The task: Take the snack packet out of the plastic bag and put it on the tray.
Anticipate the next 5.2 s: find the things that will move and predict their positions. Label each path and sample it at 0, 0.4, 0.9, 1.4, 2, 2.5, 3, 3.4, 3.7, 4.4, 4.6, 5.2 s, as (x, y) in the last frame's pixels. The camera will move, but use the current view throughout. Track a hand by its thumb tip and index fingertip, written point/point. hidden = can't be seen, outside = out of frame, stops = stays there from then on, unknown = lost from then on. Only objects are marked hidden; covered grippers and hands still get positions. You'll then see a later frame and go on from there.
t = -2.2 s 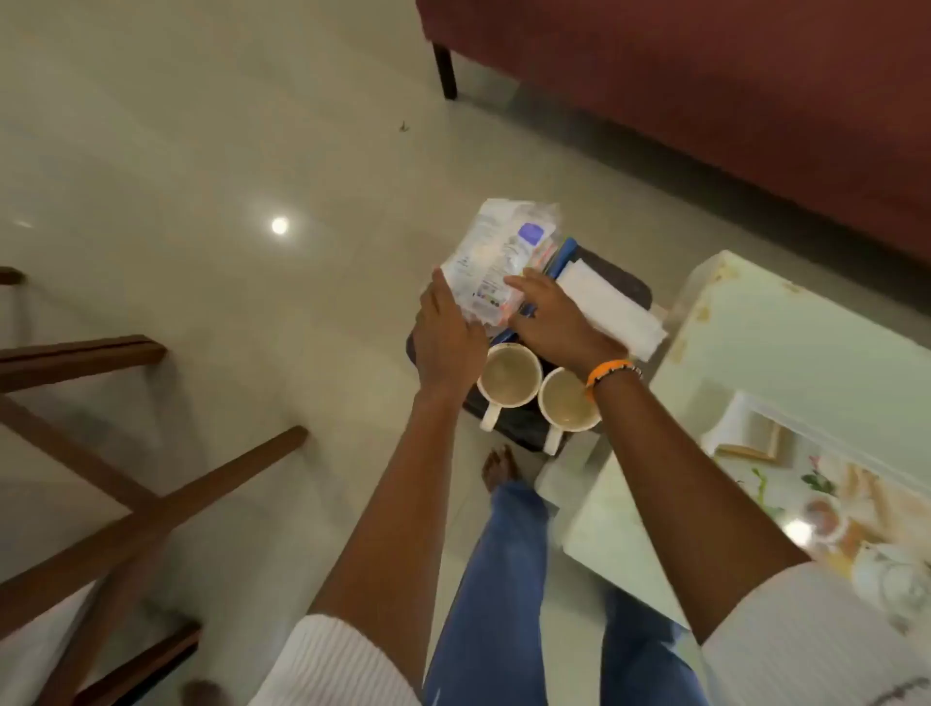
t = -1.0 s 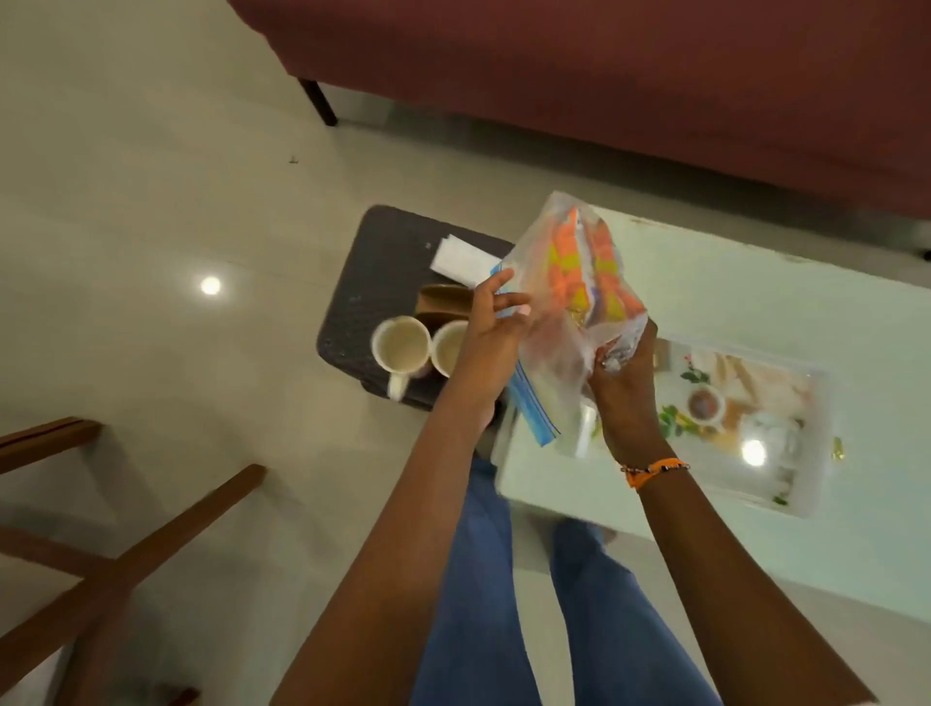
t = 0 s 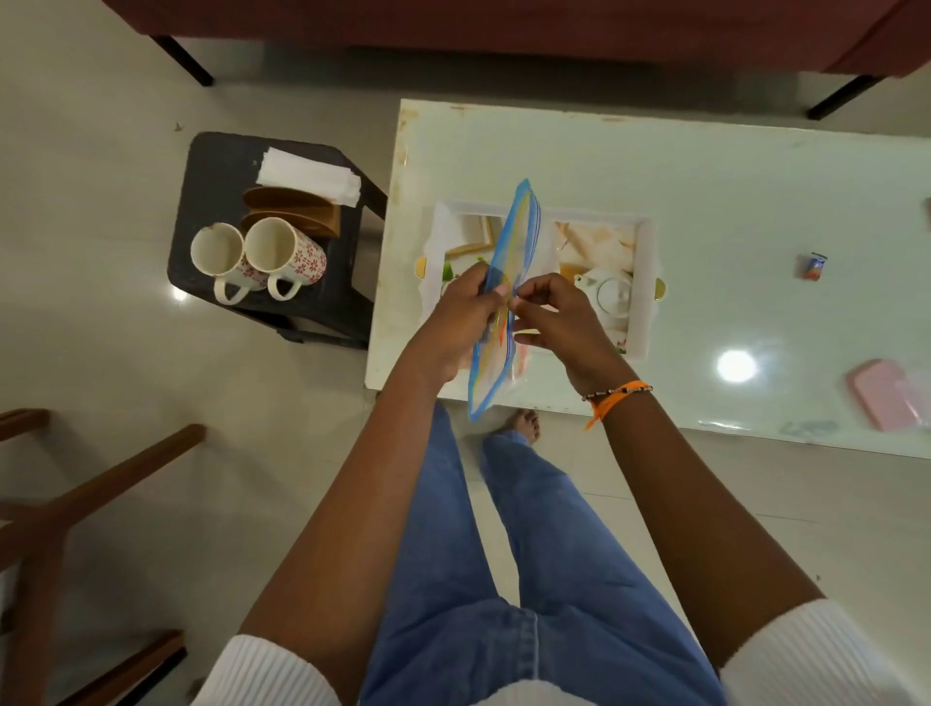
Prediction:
clear zip bag with blue seal: (499, 303) (543, 309) (551, 346) (491, 306) (553, 318) (567, 326) (570, 331) (561, 331) (512, 322) (526, 311) (549, 301) (557, 282)
orange Kurkure snack packet: hidden (544, 337) (524, 342) (559, 311) (752, 253) (665, 293) (656, 323) (648, 322) stops
orange Kurkure snack packet: hidden (528, 328) hidden hidden hidden hidden hidden hidden (515, 316) (532, 336) (574, 330) (678, 252)
orange Kurkure snack packet: hidden hidden hidden hidden hidden hidden hidden hidden (492, 316) (510, 311) (514, 310) (528, 306)
left hand: (501, 286)/(512, 286) (465, 292)/(466, 291) (465, 306)/(477, 295) (444, 288)/(469, 270) (500, 295)/(519, 279) (534, 307)/(556, 286) (545, 319)/(564, 300) (525, 313)/(550, 293) (450, 314)/(474, 289) (479, 294)/(491, 270) (502, 286)/(516, 263) (506, 268)/(519, 244)
right hand: (511, 300)/(517, 298) (630, 331)/(629, 300) (485, 346)/(474, 363) (576, 340)/(542, 299) (757, 303)/(755, 245) (653, 330)/(661, 296) (637, 359)/(645, 338) (641, 371)/(628, 357) (545, 320)/(521, 312) (555, 333)/(546, 318) (607, 333)/(594, 310) (681, 274)/(678, 260)

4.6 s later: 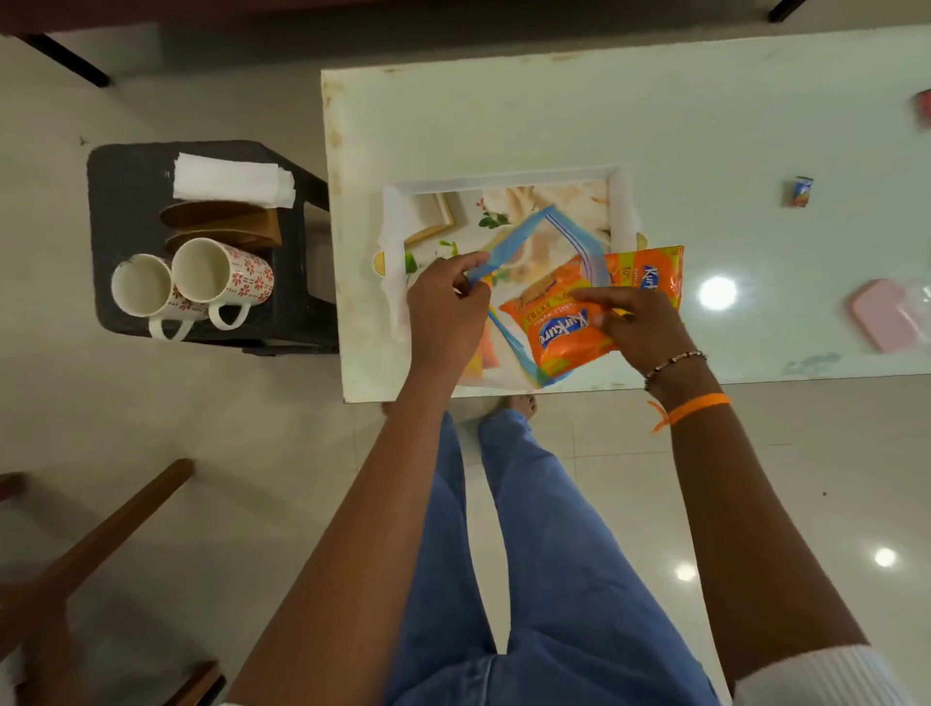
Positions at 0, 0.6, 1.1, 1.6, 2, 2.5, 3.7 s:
clear zip bag with blue seal: (527, 291) (532, 265) (534, 259) (545, 265) (548, 269) (551, 272) (521, 292)
orange Kurkure snack packet: (560, 320) (660, 208) (653, 190) (650, 177) (631, 174) (618, 211) (606, 209)
orange Kurkure snack packet: (495, 304) (509, 294) (512, 280) (516, 272) (521, 275) (522, 278) (486, 307)
left hand: (471, 283)/(482, 253) (473, 259)/(482, 228) (470, 251)/(481, 222) (487, 257)/(495, 227) (488, 263)/(497, 232) (493, 269)/(503, 234) (451, 312)/(460, 275)
right hand: (596, 313)/(578, 289) (667, 230)/(662, 214) (624, 240)/(616, 235) (633, 215)/(674, 164) (641, 214)/(646, 160) (593, 227)/(596, 189) (479, 329)/(478, 316)

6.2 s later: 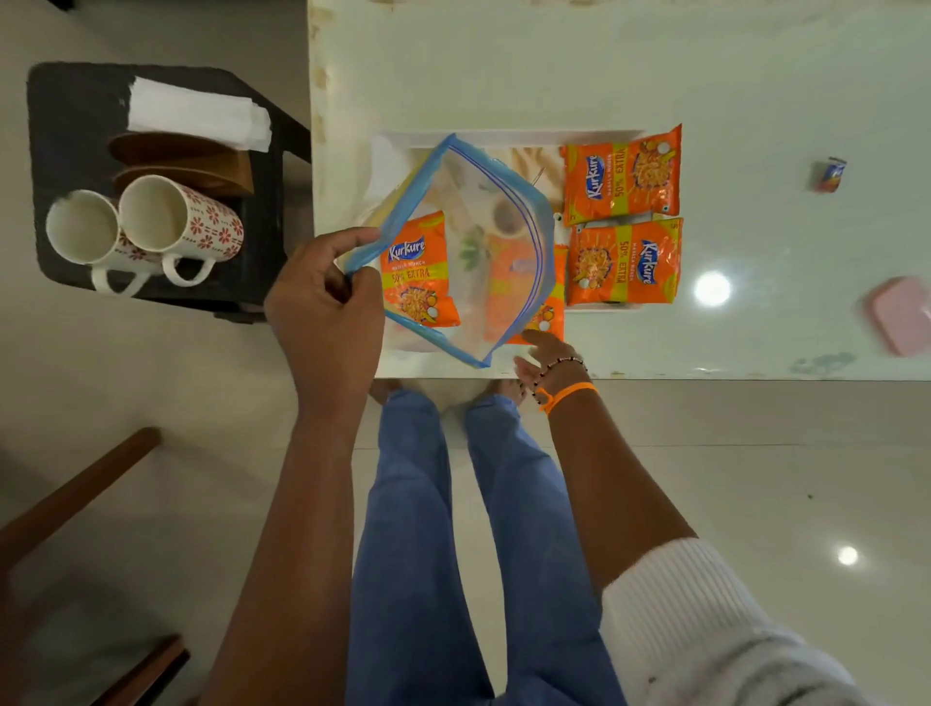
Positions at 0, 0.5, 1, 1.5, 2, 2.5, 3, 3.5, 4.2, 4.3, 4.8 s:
clear zip bag with blue seal: (454, 250) (479, 287) (472, 316) (479, 268) (482, 256) (495, 281) (489, 239) (483, 303) (553, 315) (558, 357) (666, 343)
orange Kurkure snack packet: (417, 272) (426, 311) (432, 340) (617, 175) (554, 157) (527, 137) (534, 132) stops
left hand: (359, 268)/(374, 225) (370, 302)/(397, 256) (346, 289)/(371, 269) (387, 244)/(406, 212) (379, 236)/(402, 209) (408, 264)/(427, 234) (403, 250)/(412, 207) (359, 283)/(332, 284) (480, 347)/(475, 295) (497, 343)/(499, 327) (681, 364)/(644, 350)

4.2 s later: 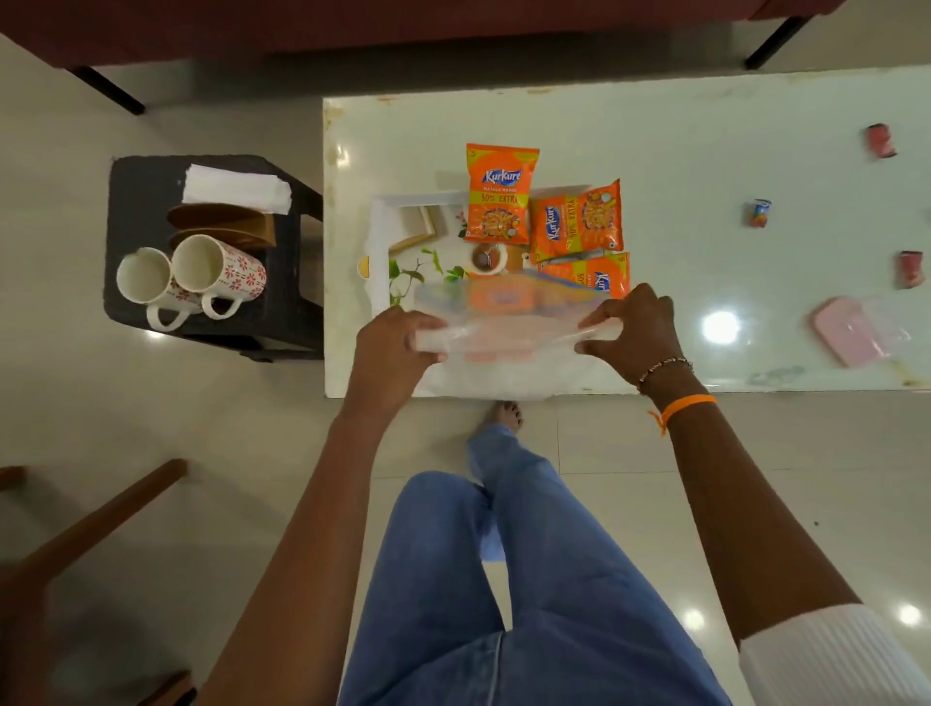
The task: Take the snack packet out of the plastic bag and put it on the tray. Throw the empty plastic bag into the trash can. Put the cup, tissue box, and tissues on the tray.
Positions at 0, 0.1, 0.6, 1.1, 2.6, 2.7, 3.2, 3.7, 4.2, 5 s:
clear zip bag with blue seal: (512, 332) (518, 367) (599, 349) (839, 321) outside outside hidden hidden hidden hidden
left hand: (442, 351)/(437, 312) (455, 348)/(456, 336) (583, 352)/(573, 352) (830, 371)/(860, 329) outside outside outside (620, 381)/(644, 367) (432, 334)/(439, 313) (154, 311)/(164, 306)
right hand: (573, 352)/(587, 320) (574, 370)/(585, 318) (642, 372)/(634, 325) outside/(864, 409) outside outside outside (658, 369)/(639, 368) (457, 308)/(440, 311) (208, 298)/(206, 315)

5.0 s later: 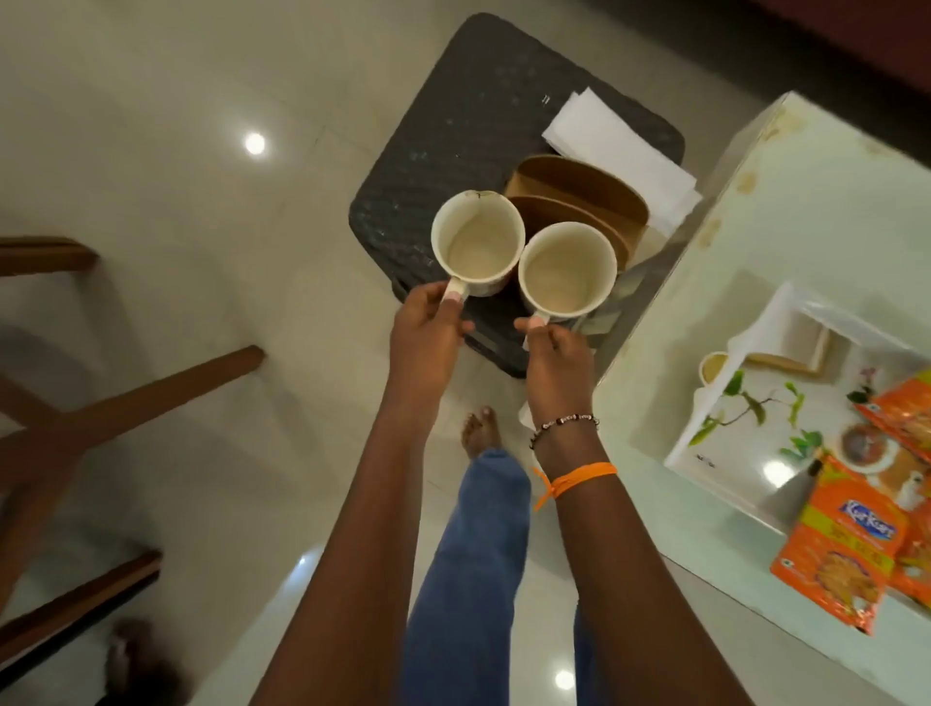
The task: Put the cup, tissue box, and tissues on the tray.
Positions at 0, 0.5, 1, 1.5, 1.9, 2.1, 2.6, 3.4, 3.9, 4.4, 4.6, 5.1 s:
white floral mug with chipped rim: (477, 240) (526, 297) (797, 463) (785, 472) stops
white mug with red flowers: (567, 271) (628, 325) (870, 507) (854, 513) (842, 512) (843, 510) (861, 522) stops
brown wooden tissue holder: (577, 204) (577, 204) (577, 204) (577, 204) (577, 204) (577, 204) (577, 204) (653, 255) (882, 415) (812, 425) (817, 423) (810, 429)
left hand: (453, 288)/(459, 281) (506, 357)/(521, 376) (741, 501)/(757, 525) (743, 511)/(747, 518) (730, 508)/(736, 524) (736, 509)/(734, 512) (608, 381)/(621, 375) (602, 302)/(622, 298) (813, 403)/(814, 391) (785, 428)/(779, 416) (781, 410)/(766, 399) (619, 266)/(625, 256)
right hand: (534, 316)/(508, 330) (614, 383)/(596, 405) (825, 550)/(804, 562) (814, 554)/(810, 570) (802, 555)/(787, 563) (803, 552)/(794, 551) (736, 433)/(736, 428) (707, 308)/(698, 299) outside/(927, 465) (872, 472)/(841, 458) (881, 483)/(859, 456) (723, 283)/(704, 258)

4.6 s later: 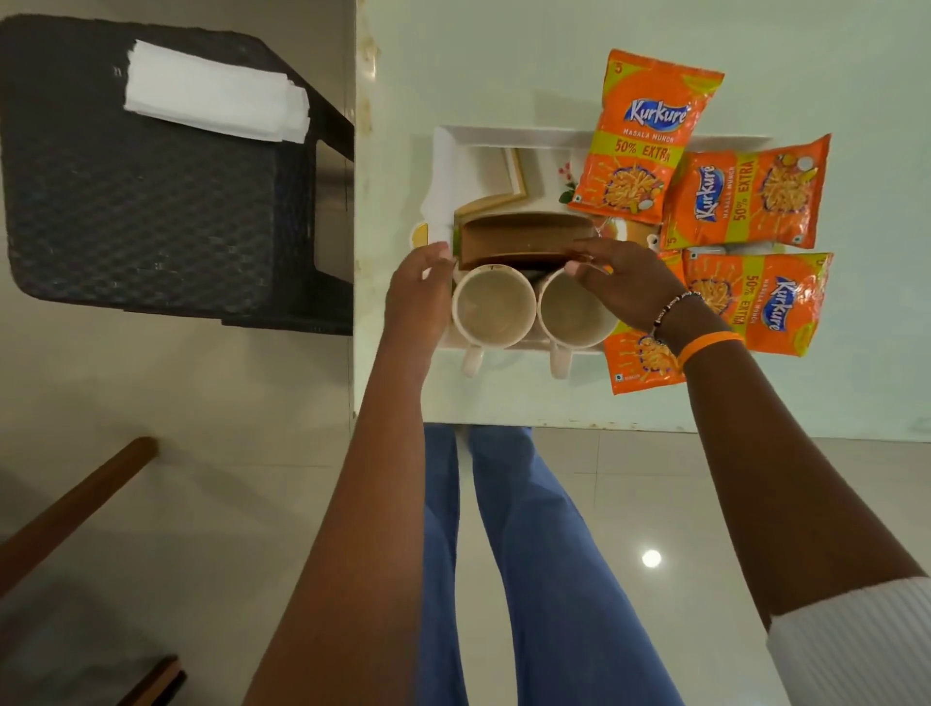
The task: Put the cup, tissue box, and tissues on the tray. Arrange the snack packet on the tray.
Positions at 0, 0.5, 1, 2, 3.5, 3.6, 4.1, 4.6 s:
orange Kurkure snack packet: (644, 338) (644, 338) (644, 338) (644, 338) (644, 338) (644, 338) (646, 308) (637, 310)
stack of white tissues: (217, 92) (217, 92) (207, 92) (520, 208) (533, 237) (541, 238) (511, 238) (511, 238)
left hand: (448, 247)/(454, 242) (212, 198)/(230, 185) (127, 176)/(154, 171) (426, 197)/(429, 178) (522, 238)/(523, 207) (544, 254)/(541, 223) (651, 425)/(689, 361) (645, 435)/(693, 370)
right hand: (570, 262)/(558, 248) (285, 164)/(262, 149) (236, 90)/(242, 89) (571, 200)/(599, 180) (663, 281)/(660, 261) (690, 319)/(693, 298) (673, 379)/(676, 372) (775, 336)/(770, 335)

